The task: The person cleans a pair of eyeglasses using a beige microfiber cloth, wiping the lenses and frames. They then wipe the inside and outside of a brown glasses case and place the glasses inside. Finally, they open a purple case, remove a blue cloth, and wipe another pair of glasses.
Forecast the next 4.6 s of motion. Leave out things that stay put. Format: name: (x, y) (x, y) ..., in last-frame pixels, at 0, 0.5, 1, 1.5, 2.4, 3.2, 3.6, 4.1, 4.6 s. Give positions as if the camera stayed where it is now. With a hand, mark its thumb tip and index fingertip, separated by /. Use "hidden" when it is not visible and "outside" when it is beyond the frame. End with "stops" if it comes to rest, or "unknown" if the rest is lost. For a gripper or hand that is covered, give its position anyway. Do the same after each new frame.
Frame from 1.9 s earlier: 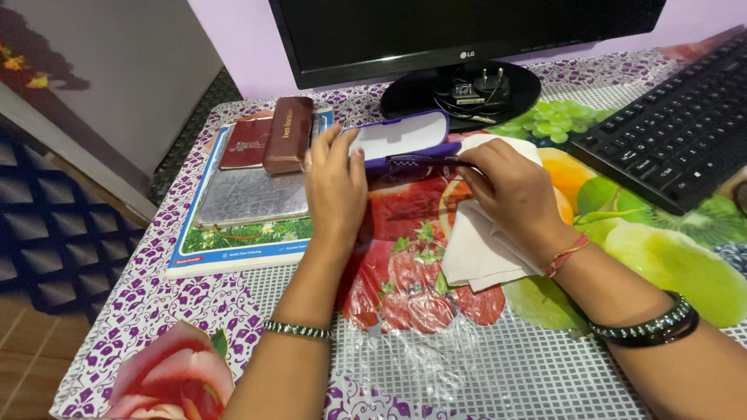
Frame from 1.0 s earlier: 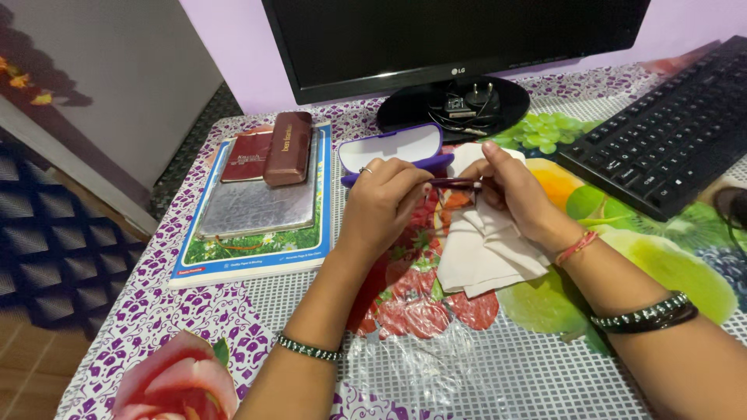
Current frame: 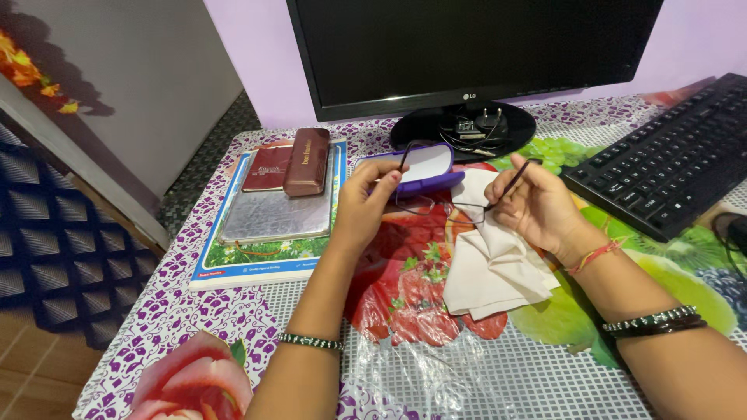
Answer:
dark-framed eyeglasses: (444, 205) (387, 156) (378, 150) (382, 157) (379, 156) (451, 199) (456, 186) (469, 177) (480, 194)
dark blue cloth: hidden hidden hidden (386, 193) (408, 147) (495, 177) (500, 192) (504, 171) (515, 180)
left hand: (397, 172)/(403, 167) (345, 163)/(345, 155) (337, 162)/(338, 154) (343, 165)/(343, 157) (342, 165)/(342, 159) (415, 195)/(417, 186) (412, 183)/(413, 174) (439, 184)/(436, 172) (460, 209)/(464, 188)
right hand: (520, 156)/(503, 191) (481, 168)/(477, 165) (411, 172)/(402, 167) (413, 191)/(408, 184) (418, 148)/(421, 143) (503, 176)/(496, 155) (507, 184)/(508, 164) (521, 171)/(518, 196) (522, 176)/(516, 172)

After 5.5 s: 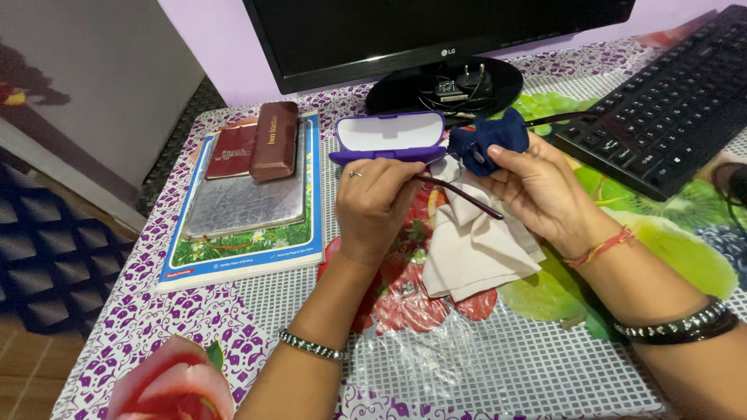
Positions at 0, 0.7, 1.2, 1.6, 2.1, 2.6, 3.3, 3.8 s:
dark blue cloth: (488, 141) (506, 133) (502, 139) (498, 139) (479, 150) (485, 147) (482, 151) (509, 134)
left hand: (418, 175)/(416, 168) (425, 182)/(423, 174) (424, 181)/(422, 173) (422, 180)/(420, 173) (420, 181)/(419, 174) (422, 180)/(420, 174) (429, 190)/(428, 186) (422, 183)/(422, 176)
right hand: (496, 150)/(483, 135) (507, 131)/(502, 121) (502, 134)/(502, 130) (509, 128)/(498, 131) (487, 146)/(467, 143) (496, 146)/(490, 135) (487, 153)/(484, 144) (512, 135)/(530, 109)

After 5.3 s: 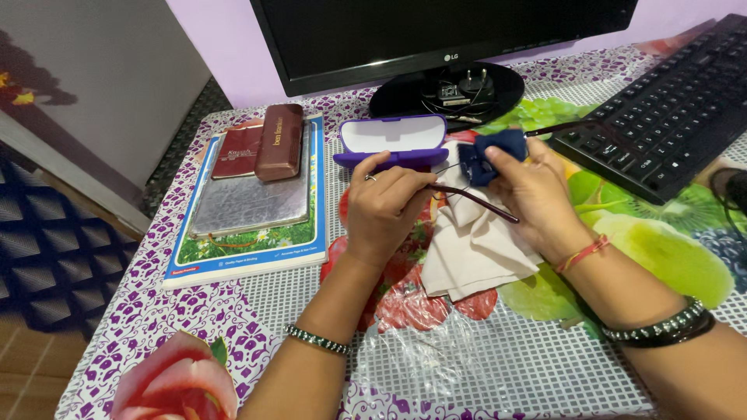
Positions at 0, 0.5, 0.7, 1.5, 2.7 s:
dark blue cloth: (490, 155) (497, 152) (498, 148) (507, 143) (511, 144)
right hand: (496, 153)/(499, 142) (496, 146)/(511, 125) (505, 143)/(526, 112) (513, 141)/(555, 92) (520, 143)/(543, 120)

